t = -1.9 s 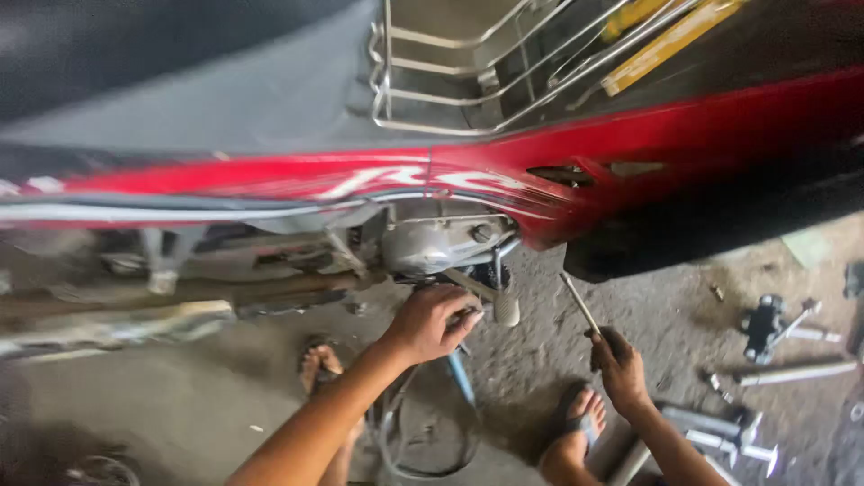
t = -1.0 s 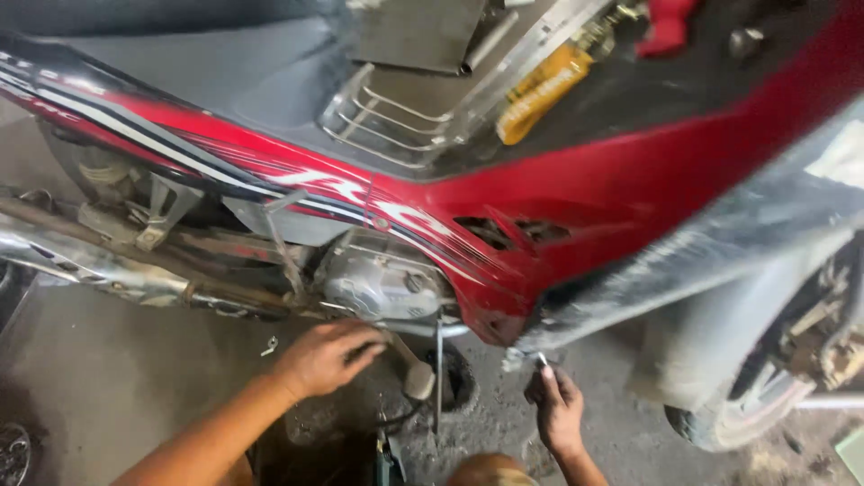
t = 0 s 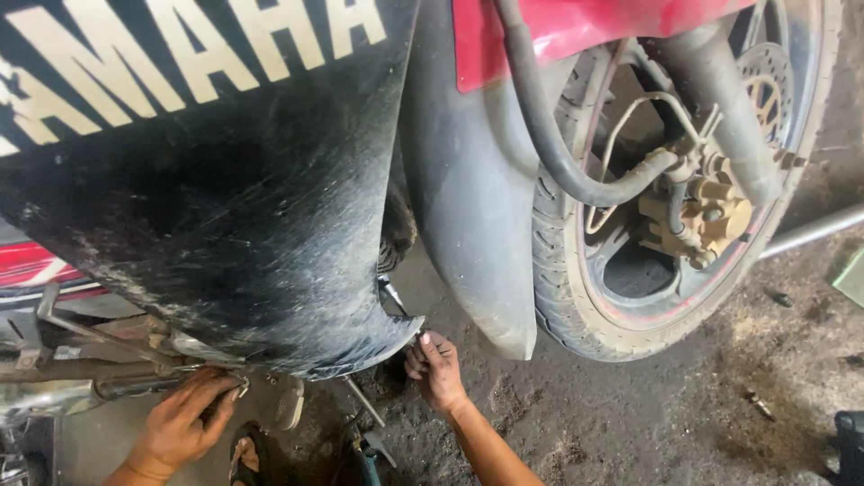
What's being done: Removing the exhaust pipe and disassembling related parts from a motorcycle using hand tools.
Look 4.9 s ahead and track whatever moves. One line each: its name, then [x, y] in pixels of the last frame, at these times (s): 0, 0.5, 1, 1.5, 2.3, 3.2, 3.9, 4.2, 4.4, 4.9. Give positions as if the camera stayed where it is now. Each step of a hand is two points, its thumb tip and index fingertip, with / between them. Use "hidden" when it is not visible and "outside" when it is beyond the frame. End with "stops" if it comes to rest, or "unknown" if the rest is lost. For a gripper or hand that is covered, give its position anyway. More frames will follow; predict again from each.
L-shaped socket wrench: [398, 302] [399, 311] hidden hidden hidden hidden hidden hidden hidden [414, 348]
right hand: [426, 334]/[422, 353] [420, 336]/[423, 357] [413, 335]/[419, 353] [403, 327]/[396, 337] [413, 350]/[425, 328] [409, 336]/[409, 349] [401, 374]/[400, 379] [404, 348]/[398, 357] [409, 360]/[402, 345] [395, 349]/[400, 357]

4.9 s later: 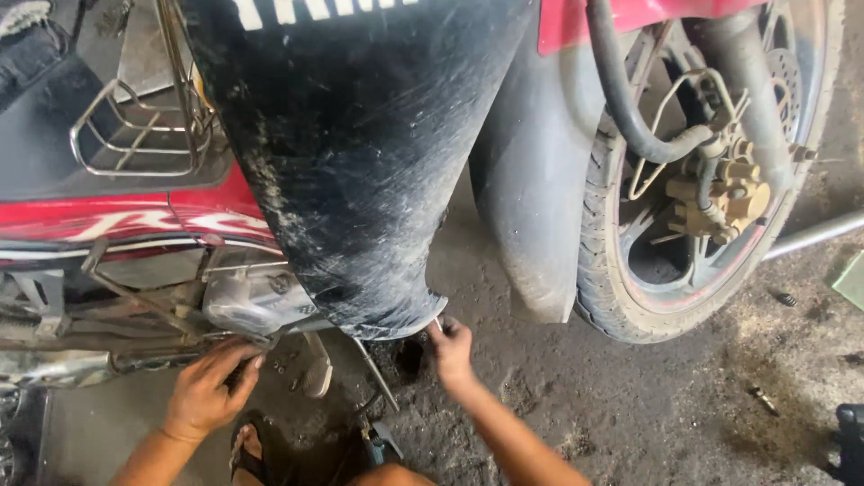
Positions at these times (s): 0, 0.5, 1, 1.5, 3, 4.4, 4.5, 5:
L-shaped socket wrench: [439, 325] [444, 345] [448, 364] hidden [413, 280] [419, 268] stops
left hand: [258, 363]/[256, 349] [258, 366]/[256, 350] [261, 366]/[257, 353] [257, 370]/[255, 356] [392, 354]/[391, 321] [392, 343]/[384, 328] [389, 343]/[381, 333] [403, 340]/[395, 322]
right hand: [421, 326]/[425, 335] [431, 335]/[433, 315] [422, 339]/[424, 346] [435, 332]/[432, 324] [432, 327]/[428, 301] [430, 285]/[426, 285] [425, 280]/[418, 283] [425, 278]/[416, 291]

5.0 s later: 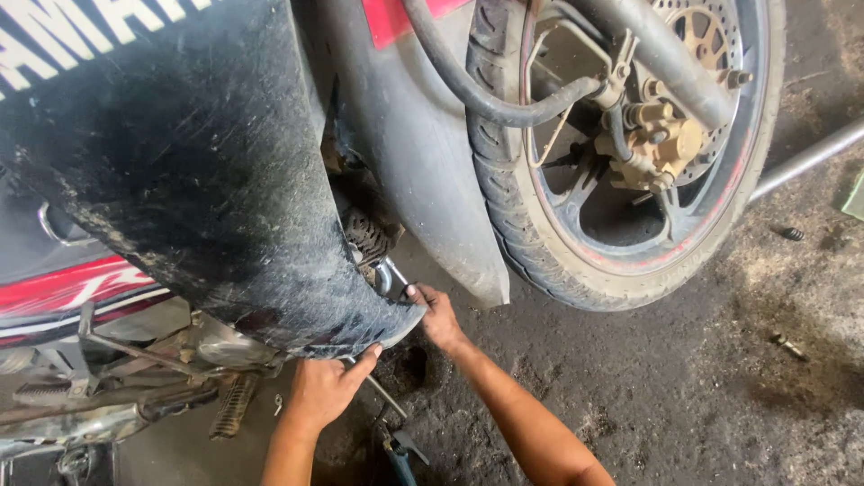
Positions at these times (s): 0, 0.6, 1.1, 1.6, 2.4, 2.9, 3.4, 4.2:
left hand: [376, 353]/[370, 337] [377, 353]/[369, 338] [376, 352]/[369, 338] [376, 352]/[369, 335] [378, 355]/[377, 343] [379, 357]/[374, 347] [379, 356]/[366, 341] [85, 453]/[87, 451]
right hand: [409, 286]/[407, 300] [408, 286]/[400, 303] [403, 288]/[392, 306] [400, 297]/[398, 298] [418, 311]/[414, 326] [411, 318]/[405, 320] [426, 325]/[423, 322] [447, 310]/[447, 324]

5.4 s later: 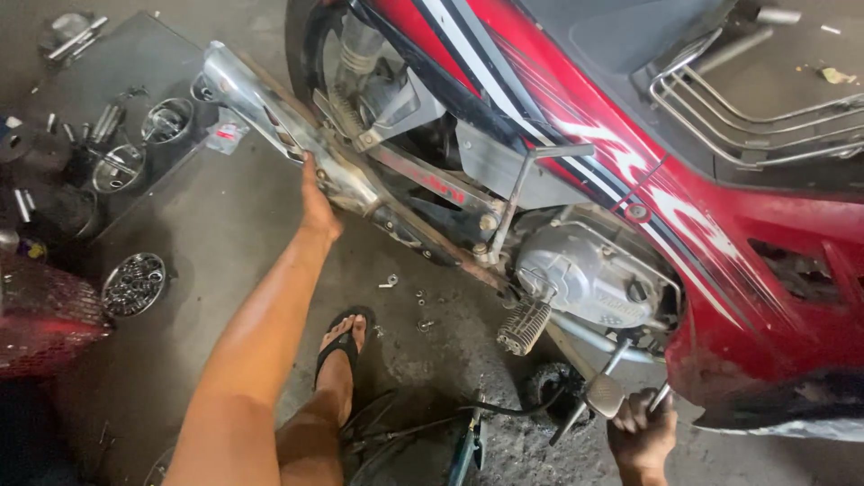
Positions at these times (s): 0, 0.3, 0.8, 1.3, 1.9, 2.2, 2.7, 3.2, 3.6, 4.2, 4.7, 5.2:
L-shaped socket wrench: [659, 397] [653, 375] [637, 385] [645, 392] [654, 386] [654, 390] [643, 388] [625, 369] [631, 373] [610, 352] [641, 366] [633, 359]
exhaust pipe with chrome heat shield: [337, 175] [343, 172] [331, 166] [332, 169] [339, 170] [339, 171] [342, 171] [351, 163] [350, 173] [344, 180] stops
left hand: [305, 157]/[336, 157] [306, 155]/[335, 156] [292, 148]/[324, 139] [287, 149]/[318, 142] [290, 150]/[321, 139] [287, 149]/[315, 144] [288, 150]/[318, 146] [286, 141]/[317, 131] [285, 172]/[316, 164] [636, 410]/[600, 367] [649, 375]/[653, 379] [639, 376]/[632, 372]
right hand: [669, 393]/[648, 401] [658, 404]/[659, 400] [644, 385]/[634, 384] [697, 357]/[674, 347] [731, 352]/[708, 334] [723, 348]/[698, 337] [691, 344]/[683, 334] [664, 336]/[674, 329] [690, 345]/[679, 325] [666, 348]/[663, 327] [661, 360]/[667, 336] [645, 350]/[654, 329]

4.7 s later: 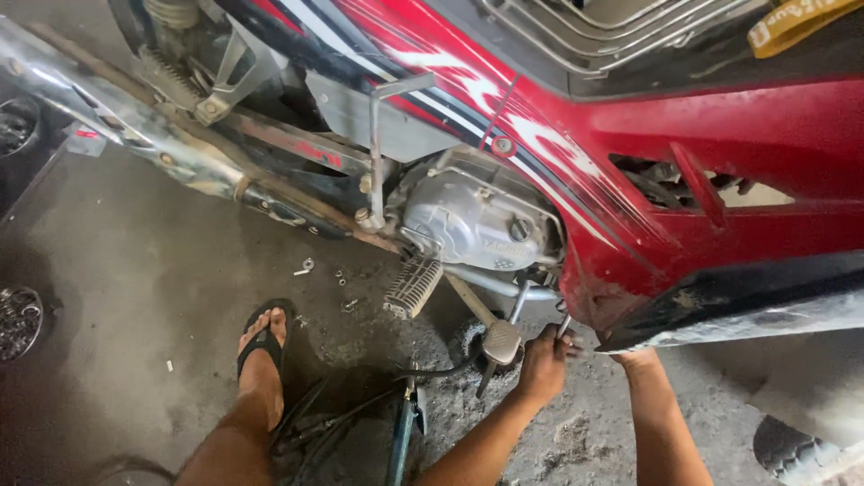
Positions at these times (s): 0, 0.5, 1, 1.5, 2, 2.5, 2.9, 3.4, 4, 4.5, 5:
L-shaped socket wrench: [563, 327] [556, 322] [555, 327] [558, 330] [568, 328] [570, 332] [562, 328] [568, 335] [571, 332] [584, 392] [591, 362]
left hand: [567, 335]/[572, 338] [556, 337]/[551, 334] [541, 337]/[549, 328] [535, 336]/[549, 333] [555, 334]/[563, 328] [564, 346]/[544, 325] [570, 341]/[556, 328] [565, 328]/[555, 320] [560, 329]/[563, 329] [572, 418]/[559, 414] [572, 410]/[574, 408]
right hand: [583, 319]/[587, 295] [561, 311]/[570, 289] [555, 316]/[560, 299] [565, 313]/[569, 294] [569, 313]/[568, 296] [563, 311]/[569, 288] [571, 333]/[568, 313] [588, 317]/[595, 302] [580, 302]/[579, 285] [584, 342]/[585, 339] [605, 326]/[608, 317]

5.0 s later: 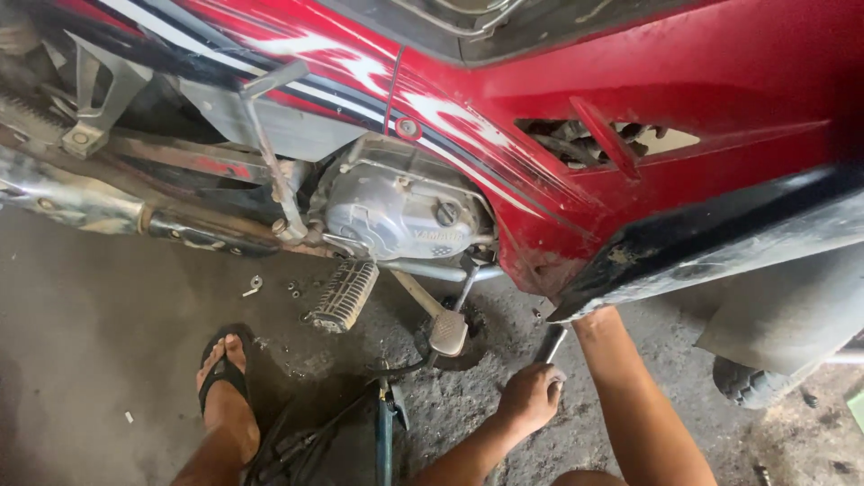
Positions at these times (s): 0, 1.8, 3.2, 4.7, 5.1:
L-shaped socket wrench: [551, 350] [474, 288] [474, 288] [474, 288] hidden
exhaust pipe with chrome heat shield: [84, 203] [31, 130] outside outside outside
long steel wrench bar: [455, 313] [455, 313] [454, 251] [449, 402] [449, 402]
left hand: [559, 384]/[561, 381] [5, 215]/[51, 213] outside/[22, 148] outside/[24, 154] outside/[14, 138]

